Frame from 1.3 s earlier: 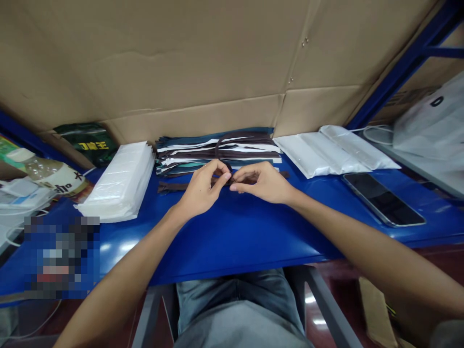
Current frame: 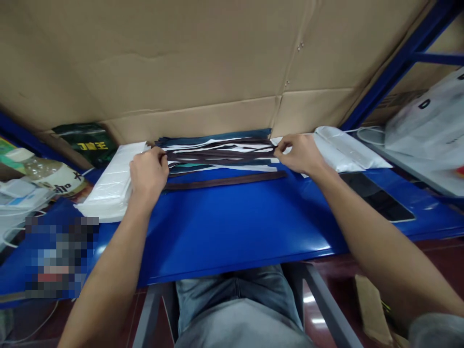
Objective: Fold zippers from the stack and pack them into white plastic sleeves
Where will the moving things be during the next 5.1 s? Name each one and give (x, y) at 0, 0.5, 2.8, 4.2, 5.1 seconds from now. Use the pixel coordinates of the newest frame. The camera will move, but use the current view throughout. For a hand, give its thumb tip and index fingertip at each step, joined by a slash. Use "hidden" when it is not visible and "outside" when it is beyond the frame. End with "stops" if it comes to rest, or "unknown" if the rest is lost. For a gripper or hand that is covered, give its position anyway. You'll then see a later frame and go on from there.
brown zipper: (221, 155) (222, 170) (222, 180) (222, 180) hidden
dark teal zipper: (218, 136) (218, 136) (222, 136) (219, 154) (224, 167)
right hand: (276, 151)/(278, 154) (231, 177)/(235, 174) (257, 161)/(261, 164) (277, 151)/(279, 156) (238, 177)/(241, 174)

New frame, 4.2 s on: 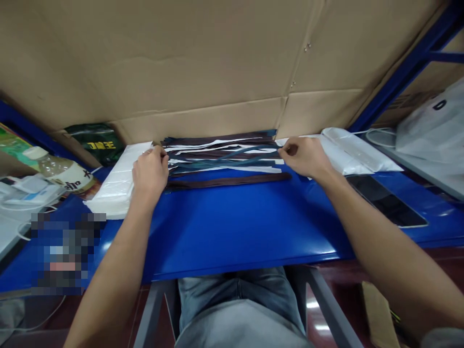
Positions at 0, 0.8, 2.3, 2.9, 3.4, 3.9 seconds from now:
dark teal zipper: (223, 155) (228, 167) (228, 181) stops
left hand: (172, 157)/(170, 150) (228, 178)/(229, 182) (163, 147)/(161, 141) stops
right hand: (282, 152)/(284, 157) (242, 177)/(245, 174) (277, 163)/(288, 163) (275, 164)/(283, 166) (273, 165)/(280, 167) (269, 164)/(274, 165)

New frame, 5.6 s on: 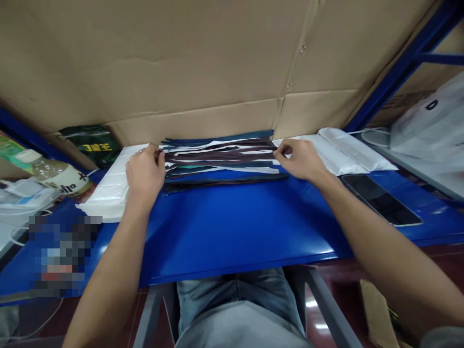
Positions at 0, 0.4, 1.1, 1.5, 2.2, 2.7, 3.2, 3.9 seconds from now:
brown zipper: (220, 156) (224, 162) (225, 166) (223, 181) stops
dark teal zipper: (221, 138) (221, 138) (221, 138) (221, 138) (222, 138) (223, 139) (232, 146) (232, 145)
right hand: (276, 152)/(278, 157) (241, 179)/(241, 175) (290, 165)/(290, 161) (282, 176)/(285, 169) (271, 160)/(282, 163) (241, 176)/(240, 175) (236, 177)/(237, 184) (238, 175)/(239, 179)

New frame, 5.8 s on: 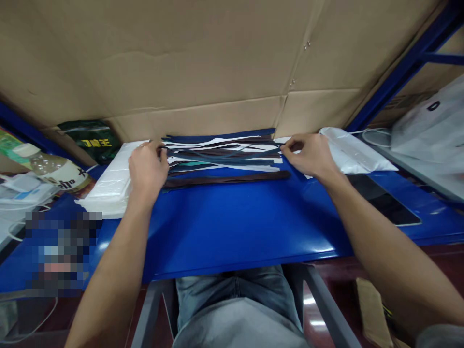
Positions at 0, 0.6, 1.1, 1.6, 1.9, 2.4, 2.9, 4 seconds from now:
dark teal zipper: (223, 157) (229, 160) (232, 168) (230, 170) (230, 176) (225, 177) stops
left hand: (171, 151)/(172, 146) (237, 178)/(237, 183) (229, 175)/(225, 184) (167, 179)/(164, 183) (165, 184)/(161, 189) (170, 175)/(160, 179) (164, 148)/(161, 143) (177, 137)/(176, 134)
right hand: (279, 146)/(284, 153) (241, 179)/(242, 174) (244, 174)/(243, 172) (304, 162)/(302, 159) (292, 169)/(294, 165) (280, 168)/(291, 164) (274, 164)/(281, 165) (259, 167)/(264, 169)

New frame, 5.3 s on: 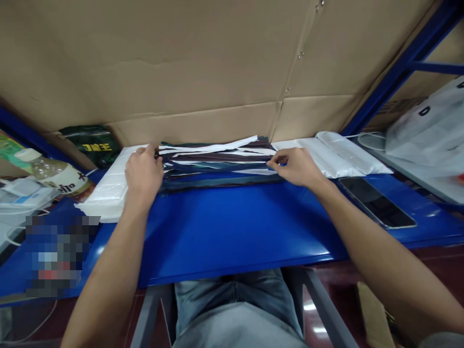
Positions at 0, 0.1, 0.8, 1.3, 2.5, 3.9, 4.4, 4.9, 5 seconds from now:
navy blue zipper: (216, 167) (220, 168) (230, 169) (228, 179) hidden hidden hidden hidden hidden
bundle of dark zippers: hidden hidden hidden hidden (224, 183) (226, 155) (227, 163) (232, 162) (226, 158)
left hand: (167, 158)/(162, 147) (185, 162)/(181, 154) (207, 174)/(206, 179) (164, 188)/(157, 194) (213, 184)/(214, 186) (222, 142)/(223, 166) (212, 114)/(226, 138) (210, 124)/(223, 137) (200, 126)/(213, 135)
right hand: (271, 163)/(271, 167) (262, 168)/(263, 170) (264, 170)/(262, 165) (290, 173)/(291, 165) (230, 184)/(229, 187) (236, 152)/(238, 172) (228, 154)/(228, 169) (223, 158)/(232, 175) (219, 174)/(230, 178)

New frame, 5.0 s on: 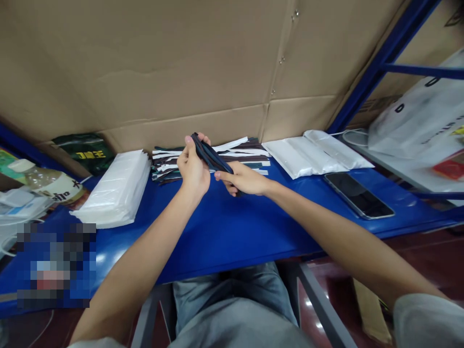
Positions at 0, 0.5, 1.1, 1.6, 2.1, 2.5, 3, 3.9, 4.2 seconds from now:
bundle of dark zippers: (216, 160) (222, 166) (225, 165) (273, 189) (271, 195) (243, 189) (244, 190) hidden hidden
white plastic sleeve: (116, 184) (116, 184) (156, 194) (209, 196) (207, 196) (202, 196) (199, 196) (184, 199) (186, 198)
right hand: (210, 176)/(221, 179) (223, 179)/(232, 182) (225, 176)/(236, 181) (273, 199)/(289, 202) (282, 207)/(296, 206) (239, 203)/(247, 202) (250, 193)/(252, 184) (215, 198)/(216, 201) (226, 185)/(228, 185)

